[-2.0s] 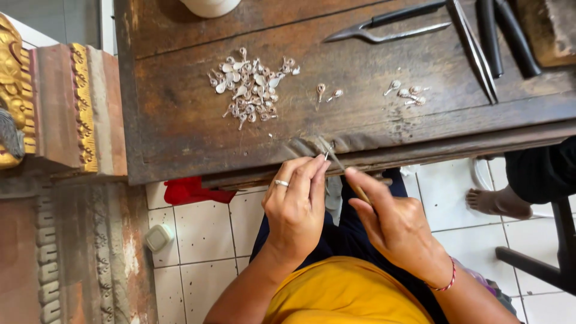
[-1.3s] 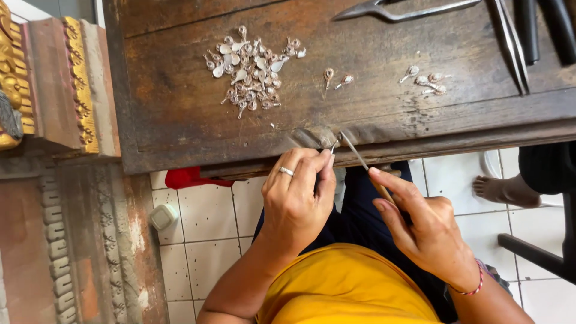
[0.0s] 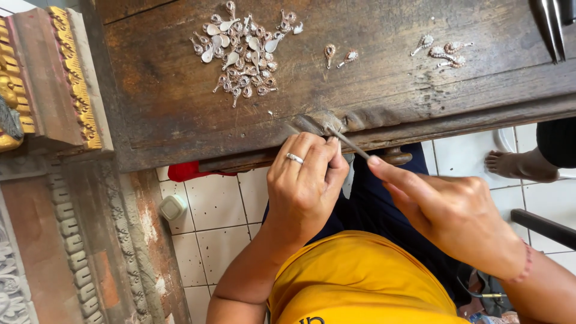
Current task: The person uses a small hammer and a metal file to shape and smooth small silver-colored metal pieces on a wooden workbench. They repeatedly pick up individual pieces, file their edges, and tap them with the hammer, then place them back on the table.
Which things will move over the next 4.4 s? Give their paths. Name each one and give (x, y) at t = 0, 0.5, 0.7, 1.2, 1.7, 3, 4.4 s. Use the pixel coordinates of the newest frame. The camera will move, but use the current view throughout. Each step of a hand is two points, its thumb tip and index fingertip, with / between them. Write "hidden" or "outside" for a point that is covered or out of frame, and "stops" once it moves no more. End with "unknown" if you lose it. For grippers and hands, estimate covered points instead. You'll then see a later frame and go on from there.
metal file with wooden handle: (378, 166) (418, 145) (403, 147) (395, 144) (383, 164) (370, 166) (413, 149)
small silver teardrop piece: (333, 137) (350, 168) (353, 174) (354, 177) (327, 141) (327, 134) (342, 136)
left hand: (330, 144)/(336, 149) (345, 176)/(344, 174) (344, 180)/(346, 179) (355, 189)/(344, 174) (327, 145)/(324, 145) (327, 136)/(330, 157) (339, 151)/(345, 123)
right hand: (395, 190)/(375, 164) (384, 164)/(381, 146) (372, 167)/(366, 154) (368, 166)/(366, 168) (385, 187)/(389, 155) (383, 192)/(366, 163) (404, 167)/(407, 121)

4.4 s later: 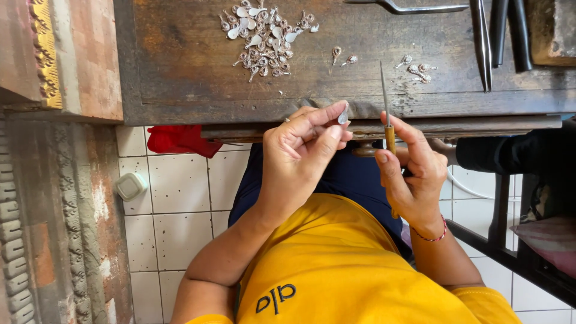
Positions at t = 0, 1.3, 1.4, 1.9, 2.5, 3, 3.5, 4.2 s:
metal file with wooden handle: (390, 137) (364, 147) (359, 158) (345, 149) (345, 147) (346, 137) (345, 146) (351, 160)
small silver teardrop piece: (343, 116) (331, 120) stops
left hand: (339, 127)/(346, 106) (329, 129)/(325, 132) (328, 128)/(327, 129) (327, 124)/(326, 137) stops
right hand: (382, 149)/(388, 115) (358, 166)/(365, 134) (360, 176)/(360, 148) (351, 165)/(344, 142) (350, 171)/(346, 143) (350, 162)/(347, 134) (349, 167)/(343, 141) (354, 182)/(350, 155)

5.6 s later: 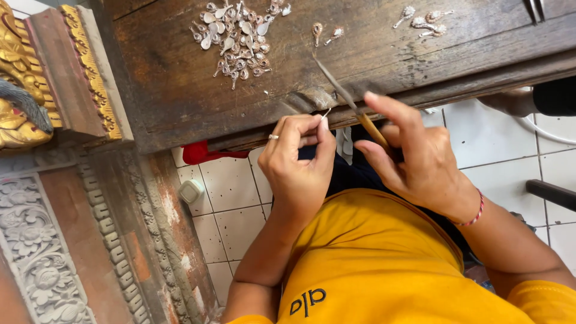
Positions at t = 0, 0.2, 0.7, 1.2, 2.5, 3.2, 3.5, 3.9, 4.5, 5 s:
metal file with wooden handle: (364, 120) (368, 141) (362, 113) (371, 110) (355, 151) (358, 108) (384, 114) (403, 125) (409, 144) (406, 147)
small silver teardrop piece: (325, 115) (323, 111) (325, 110) (340, 126) (328, 107) (332, 112) (348, 132) (363, 143) (368, 153) (364, 159)
left hand: (320, 122)/(321, 124) (319, 116)/(321, 121) (318, 118)/(323, 122) (338, 130)/(337, 128) (324, 112)/(330, 126) (332, 116)/(332, 133) (338, 134)/(348, 148) (360, 151)/(362, 133) (361, 161)/(368, 143) (363, 164)/(360, 142)
right hand: (364, 145)/(376, 96) (376, 163)/(367, 136) (357, 133)/(363, 92) (355, 127)/(357, 124) (360, 162)/(351, 139) (353, 138)/(347, 92) (359, 130)/(362, 131) (373, 141)/(372, 140) (378, 158)/(377, 154) (377, 157)/(377, 157)

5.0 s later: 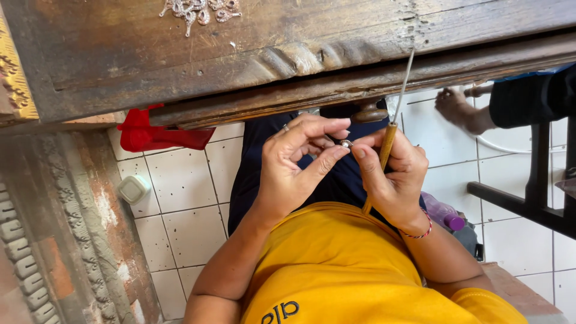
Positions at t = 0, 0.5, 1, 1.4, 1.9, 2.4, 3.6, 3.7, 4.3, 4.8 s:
metal file with wooden handle: (390, 133) outside (530, 11) (523, 23) (522, 24) (521, 31) outside outside outside outside
small silver teardrop piece: (346, 144) (342, 108) (341, 98) (342, 109) (333, 103) (334, 103) hidden hidden hidden outside
left hand: (347, 148)/(344, 123) (344, 119)/(344, 95) (335, 118)/(334, 87) (342, 125)/(338, 102) (319, 111)/(338, 101) (310, 110)/(336, 96) outside outside outside outside
right hand: (358, 144)/(358, 144) outside outside/(532, 1) outside/(529, 7) outside outside outside outside outside outside

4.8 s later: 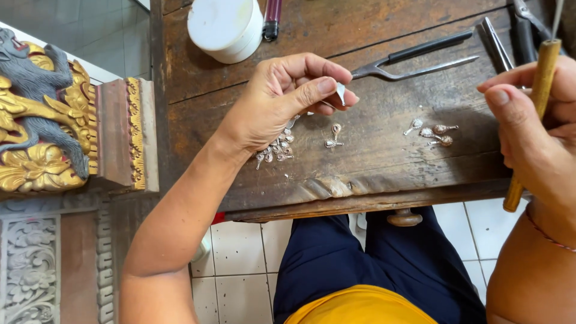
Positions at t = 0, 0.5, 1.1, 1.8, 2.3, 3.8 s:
metal file with wooden handle: (546, 67) (550, 91) (533, 187) (550, 75) (549, 90) hidden
small silver teardrop piece: (340, 91) (344, 94) (355, 112) stops
small silver teardrop piece: hidden hidden hidden (306, 107) (316, 99) (314, 110)
left hand: (335, 85)/(348, 80) (336, 88)/(349, 83) (319, 79)/(325, 65) (304, 102)/(296, 109) (319, 92)/(325, 90) (312, 117)/(308, 116)
right hand: (499, 83)/(491, 87) (508, 84)/(493, 91) (530, 88)/(512, 88) (498, 89)/(494, 96) (503, 88)/(491, 96) unknown

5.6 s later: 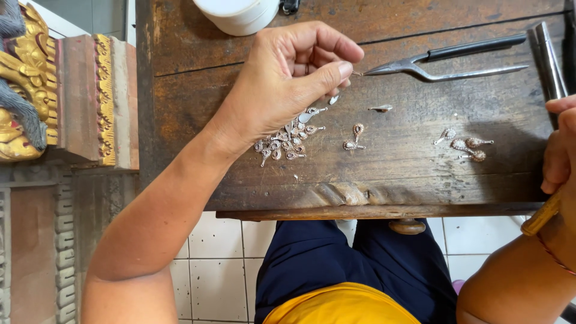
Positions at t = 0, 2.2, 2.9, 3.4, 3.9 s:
metal file with wooden handle: (551, 207) hidden hidden (549, 205) outside
small silver teardrop piece: (352, 72) (334, 82) (345, 89) (345, 103) hidden
left hand: (350, 68)/(357, 62) (330, 90)/(331, 84) (349, 99)/(342, 89) (345, 114)/(338, 106) (398, 92)/(385, 88)

